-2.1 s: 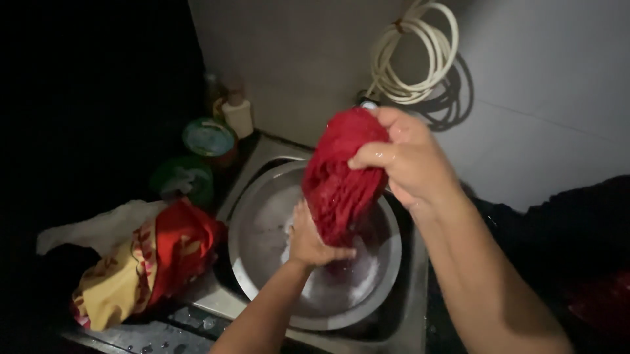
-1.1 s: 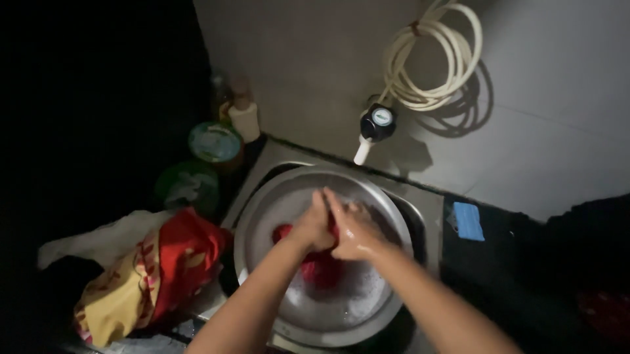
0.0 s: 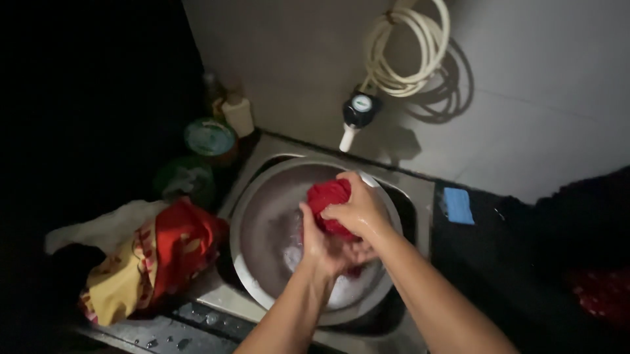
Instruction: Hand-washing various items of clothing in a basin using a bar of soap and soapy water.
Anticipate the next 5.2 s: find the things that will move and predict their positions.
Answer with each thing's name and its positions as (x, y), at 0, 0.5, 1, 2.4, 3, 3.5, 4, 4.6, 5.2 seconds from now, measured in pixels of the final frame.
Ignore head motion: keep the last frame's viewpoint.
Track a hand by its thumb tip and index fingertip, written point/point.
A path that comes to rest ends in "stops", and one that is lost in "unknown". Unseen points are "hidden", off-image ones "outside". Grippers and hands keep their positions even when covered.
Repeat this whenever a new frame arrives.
plain red garment: (331, 205) (331, 193) (329, 249) (343, 243) (354, 258) (383, 263) (617, 319) outside outside
left hand: (303, 202)/(366, 210) (329, 169)/(339, 171) (311, 252)/(338, 232) (292, 239)/(345, 234) (363, 295)/(337, 229) (389, 297)/(373, 233) (586, 312)/(580, 303) (627, 345)/outside outside/(628, 284)
right hand: (325, 212)/(341, 177) (392, 186)/(376, 180) (362, 193)/(357, 189) (397, 203)/(360, 192) (350, 217)/(345, 220) (389, 228)/(389, 222) outside outside (490, 316)/(509, 293)

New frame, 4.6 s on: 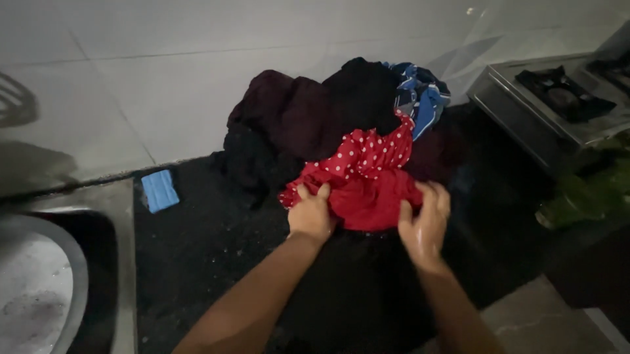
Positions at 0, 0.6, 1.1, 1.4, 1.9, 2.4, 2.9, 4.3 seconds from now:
plain red garment: (372, 201) (381, 198) (360, 191) stops
red and yellow patterned cloth: outside outside outside outside outside outside outside (30, 347)
left hand: (335, 222)/(325, 182) (343, 203)/(325, 176) (275, 198)/(259, 179) (100, 233)/(98, 231) (18, 332)/(7, 334) (23, 322)/(29, 311) outside outside
right hand: (401, 205)/(416, 183) (212, 276)/(236, 240) (267, 231)/(290, 198) (130, 280)/(147, 237) (232, 347)/(205, 282) outside outside outside/(40, 337)

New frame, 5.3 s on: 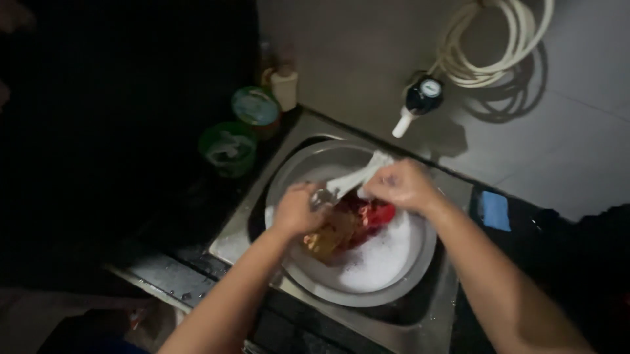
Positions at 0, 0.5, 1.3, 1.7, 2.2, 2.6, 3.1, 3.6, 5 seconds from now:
white cloth: (354, 179) (403, 181) (384, 203) (383, 207) (421, 194) (480, 255) (498, 280) (477, 277) (490, 286)
blue soap bar: (495, 210) (495, 210) (495, 210) (495, 210) (495, 210) (495, 210) (504, 203) (523, 236) (499, 228)
left hand: (326, 205)/(321, 184) (378, 205)/(365, 188) (345, 185)/(342, 188) (351, 216)/(345, 184) (380, 144)/(371, 144) (517, 307)/(511, 302) (551, 350)/(532, 337) (485, 350)/(488, 339) outside/(495, 343)
right hand: (370, 188)/(369, 189) (417, 153)/(429, 145) (437, 185)/(439, 177) (441, 178)/(440, 179) (481, 186)/(483, 170) (552, 255)/(540, 249) (479, 203)/(496, 186) (499, 243)/(503, 220) (481, 239)/(479, 219)

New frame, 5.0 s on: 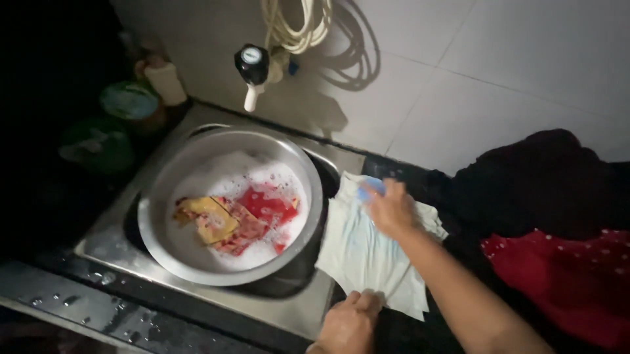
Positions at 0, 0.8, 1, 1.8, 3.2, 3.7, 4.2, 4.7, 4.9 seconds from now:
white cloth: (376, 248) (373, 241) (373, 241) (379, 245) (395, 242) (380, 244) (377, 242) (381, 243) (375, 247)
blue soap bar: (371, 189) (396, 220) (393, 220) (407, 213) (402, 158) (411, 169) stops
left hand: (371, 324)/(381, 301) (257, 191)/(265, 190) (265, 187)/(272, 188) (386, 284)/(350, 242) (408, 297)/(358, 260) (399, 292)/(375, 257) (381, 295)/(378, 285) (378, 302)/(381, 291) (381, 300)/(383, 291)
right hand: (369, 205)/(364, 186) (415, 216)/(403, 203) (423, 213)/(399, 201) (389, 224)/(395, 206) (392, 170)/(389, 152) (381, 210)/(389, 208) (389, 178)/(399, 178) (397, 187)/(408, 184) (379, 202)/(389, 194)

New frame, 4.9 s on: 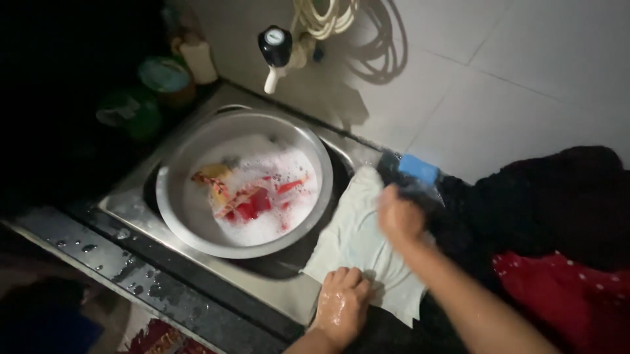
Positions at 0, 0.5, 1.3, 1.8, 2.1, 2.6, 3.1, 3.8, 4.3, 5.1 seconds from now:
white cloth: (366, 244) (371, 238) (367, 242) (266, 189) (265, 190) (255, 200) (275, 178) (274, 174) (257, 196) (257, 194)
left hand: (361, 296)/(365, 288) (355, 295)/(358, 280) (346, 254)/(340, 272) (251, 162)/(266, 164) (253, 167)/(260, 186) (256, 168)/(256, 180) (262, 155)/(274, 158) (237, 147)/(240, 152) (259, 150)/(259, 162) (258, 149)/(270, 162)
right hand: (379, 200)/(391, 193) (399, 184)/(407, 183) (402, 201)/(391, 192) (294, 197)/(292, 196) (268, 163)/(269, 181) (265, 170)/(262, 185) (292, 182)/(291, 176) (303, 158)/(312, 134) (277, 166)/(268, 179) (270, 155)/(282, 153)

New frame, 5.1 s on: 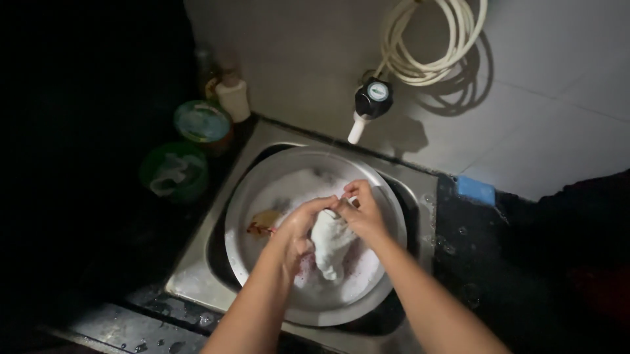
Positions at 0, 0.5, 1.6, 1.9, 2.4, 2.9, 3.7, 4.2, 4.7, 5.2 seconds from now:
white cloth: (332, 241) (313, 223) (338, 244) (331, 220) (321, 229) (314, 221) (333, 240) (331, 232) (329, 212) (319, 248)
left hand: (330, 196)/(342, 206) (302, 182)/(290, 180) (317, 209)/(333, 219) (292, 212)/(291, 211) (311, 223)/(325, 215) (263, 221)/(285, 213) (324, 213)/(328, 225) (314, 200)/(331, 203) (282, 199)/(292, 199) (303, 202)/(319, 217)
right hand: (339, 198)/(346, 193) (332, 216)/(332, 217) (342, 207)/(338, 224) (354, 199)/(349, 191) (344, 221)/(344, 213) (358, 202)/(354, 192) (331, 207)/(325, 222) (343, 227)/(328, 237) (348, 182)/(344, 191) (315, 214)/(317, 231)

